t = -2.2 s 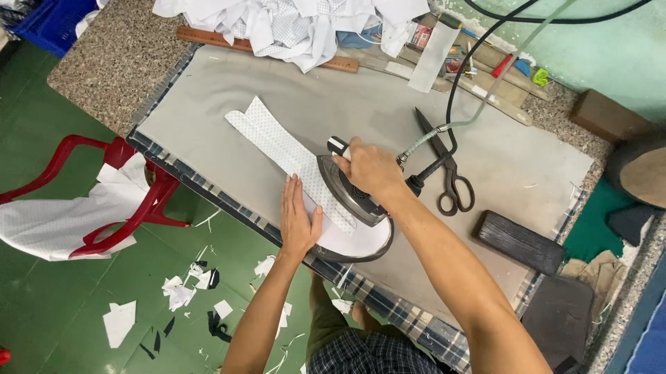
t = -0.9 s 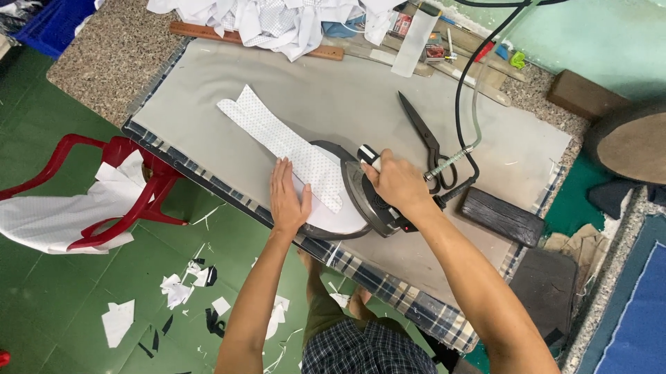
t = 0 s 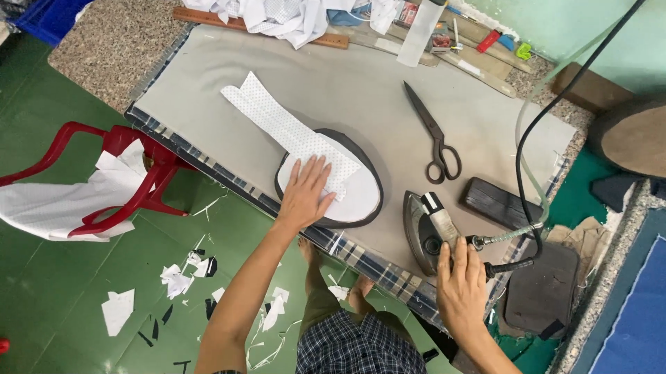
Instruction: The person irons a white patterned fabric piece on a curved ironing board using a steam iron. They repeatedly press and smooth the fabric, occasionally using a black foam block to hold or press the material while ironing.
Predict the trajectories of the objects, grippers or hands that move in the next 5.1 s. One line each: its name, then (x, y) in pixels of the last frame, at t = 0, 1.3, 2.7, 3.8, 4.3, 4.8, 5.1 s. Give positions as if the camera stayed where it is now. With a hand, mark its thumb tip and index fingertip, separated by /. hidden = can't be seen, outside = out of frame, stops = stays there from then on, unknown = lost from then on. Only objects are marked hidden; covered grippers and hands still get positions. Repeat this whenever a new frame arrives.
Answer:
steam iron: (439, 239) (334, 148) (344, 155) (336, 151) (343, 157) (347, 162) (349, 166)
white patterned fabric strip: (291, 135) (276, 132) (278, 131) stops
left hand: (335, 193)/(330, 164) (306, 168)/(281, 143) (286, 170)/(267, 148) (330, 230)/(332, 200) stops
right hand: (452, 271)/(447, 245) (316, 136)/(339, 127) (323, 136)/(345, 137) (304, 142)/(324, 139) (310, 145)/(335, 140) (321, 142)/(348, 145) (327, 144)/(356, 150)

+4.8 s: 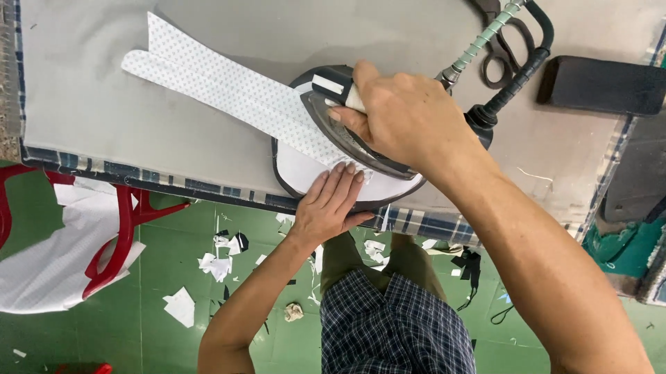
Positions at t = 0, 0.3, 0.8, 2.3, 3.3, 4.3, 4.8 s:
steam iron: (385, 127) (389, 131) (388, 138) (367, 104) (367, 169) (368, 167) (364, 177)
black rectangular block: (604, 86) (604, 86) (604, 86) (641, 94) outside outside (274, 3)
left hand: (376, 215)/(361, 174) (375, 214)/(362, 175) (373, 213)/(360, 176) (590, 101)/(639, 85) (285, 9)/outside (286, 22)/outside (268, 32)/outside
right hand: (333, 112)/(375, 96) (341, 108)/(389, 99) (357, 99)/(400, 105) (394, 135)/(398, 125) (360, 132)/(385, 146) (356, 129)/(385, 149) (360, 134)/(394, 153)

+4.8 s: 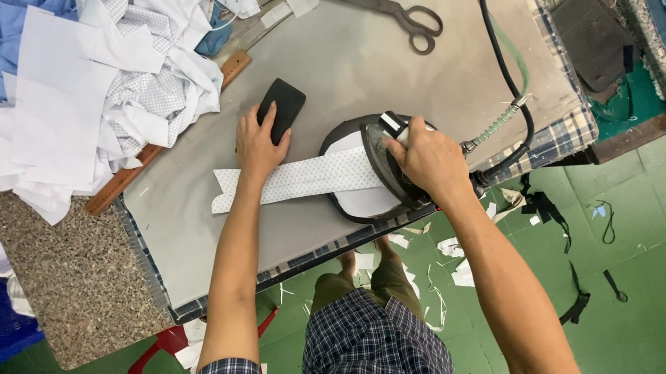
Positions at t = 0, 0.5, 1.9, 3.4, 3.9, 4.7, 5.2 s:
steam iron: (408, 166) (411, 163) (424, 174) (485, 110) (475, 112) (446, 97) (448, 98)
black rectangular block: (276, 114) (275, 114) (335, 130) (409, 149) (407, 149) (408, 145) (416, 154)
left hand: (289, 130)/(275, 103) (289, 128)/(275, 103) (346, 151)/(330, 121) (426, 157)/(405, 142) (426, 156)/(404, 142) (425, 155)/(404, 140) (430, 166)/(413, 147)
right hand: (387, 142)/(415, 139) (390, 141)/(417, 136) (401, 166)/(418, 155) (516, 123)/(501, 106) (510, 137)/(488, 96) (429, 89)/(431, 67) (430, 88)/(434, 66)

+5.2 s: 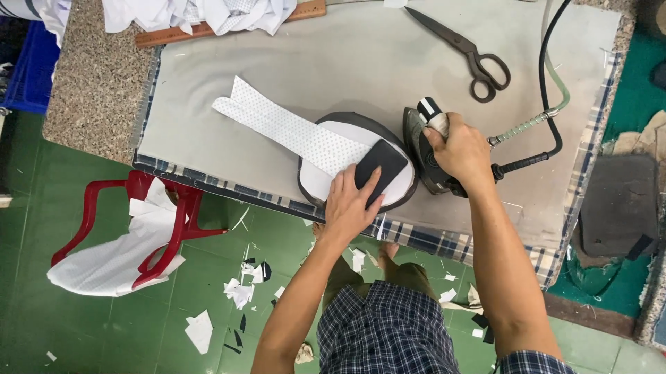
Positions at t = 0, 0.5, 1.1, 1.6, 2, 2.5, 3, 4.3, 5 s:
steam iron: (439, 154) (435, 153) (436, 149) (441, 156) (441, 156) (441, 156) (440, 149) (371, 181) (371, 144)
white patterned fabric strip: (289, 131) (289, 131) (298, 128) (338, 234) (322, 238) (305, 200) (265, 123) (339, 205) (344, 199)
black rectangular block: (375, 173) (200, 162) (198, 146) stops
left hand: (383, 193)/(380, 168) (215, 168)/(197, 156) (375, 221)/(365, 171) (331, 205)/(331, 200) (301, 190)/(307, 189) (291, 180)/(297, 180) (333, 203)/(336, 195) (349, 199)/(342, 168) (350, 201)/(340, 167)
right hand: (426, 132)/(448, 120) (423, 131)/(446, 120) (423, 129)/(445, 120) (372, 242)/(359, 190) (339, 227)/(333, 219) (351, 212)/(349, 187) (439, 188)/(462, 155) (356, 160)/(386, 156) (366, 103)/(390, 110)

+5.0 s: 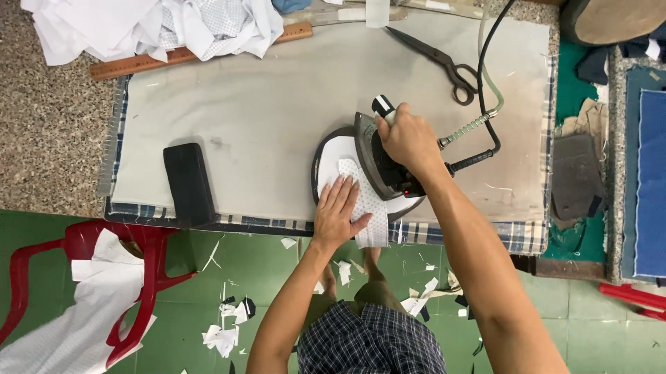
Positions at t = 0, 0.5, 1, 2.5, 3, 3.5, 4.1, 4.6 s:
steam iron: (388, 156) (393, 174) (398, 172) (394, 178) (393, 175) (392, 166) (389, 154) (381, 148)
white patterned fabric strip: (369, 213) (378, 233) (365, 204) (357, 204) (359, 205) (362, 204) (367, 207) (367, 207)
left hand: (375, 214)/(360, 182) (410, 216)/(370, 165) (332, 219)/(328, 194) (361, 208)/(351, 172) (362, 199)/(351, 166) (365, 201)/(352, 169) stops
right hand: (380, 118)/(399, 123) (379, 141)/(401, 146) (386, 146)/(400, 135) (383, 170)/(405, 170) (381, 166)/(403, 163) (381, 160)/(402, 154) (375, 157)/(398, 148) (370, 154)/(392, 142)

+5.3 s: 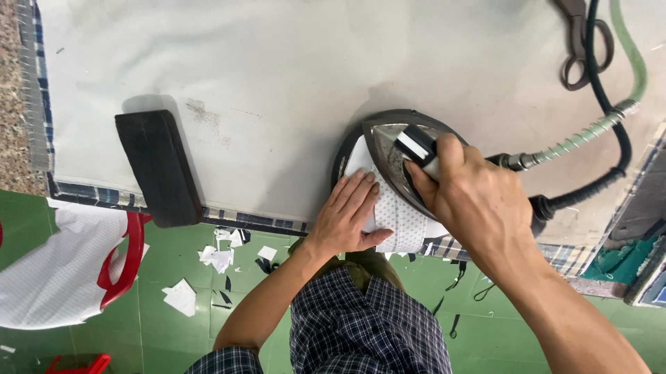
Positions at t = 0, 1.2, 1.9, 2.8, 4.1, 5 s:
steam iron: (432, 177) (421, 203) (421, 212) (410, 187) (415, 202) (409, 207)
black rectangular block: (159, 168) (170, 152) (283, 137) (279, 127) (302, 59) (264, 81)
left hand: (394, 235)/(378, 186) (219, 167)/(159, 138) (294, 153)/(284, 119) (300, 150)/(280, 115) (306, 86)/(304, 50) (282, 111)/(262, 67)
right hand: (408, 168)/(449, 161) (410, 160)/(440, 169) (409, 174)/(438, 180) (380, 171)/(414, 170) (379, 190)/(407, 178) (374, 186)/(406, 180)

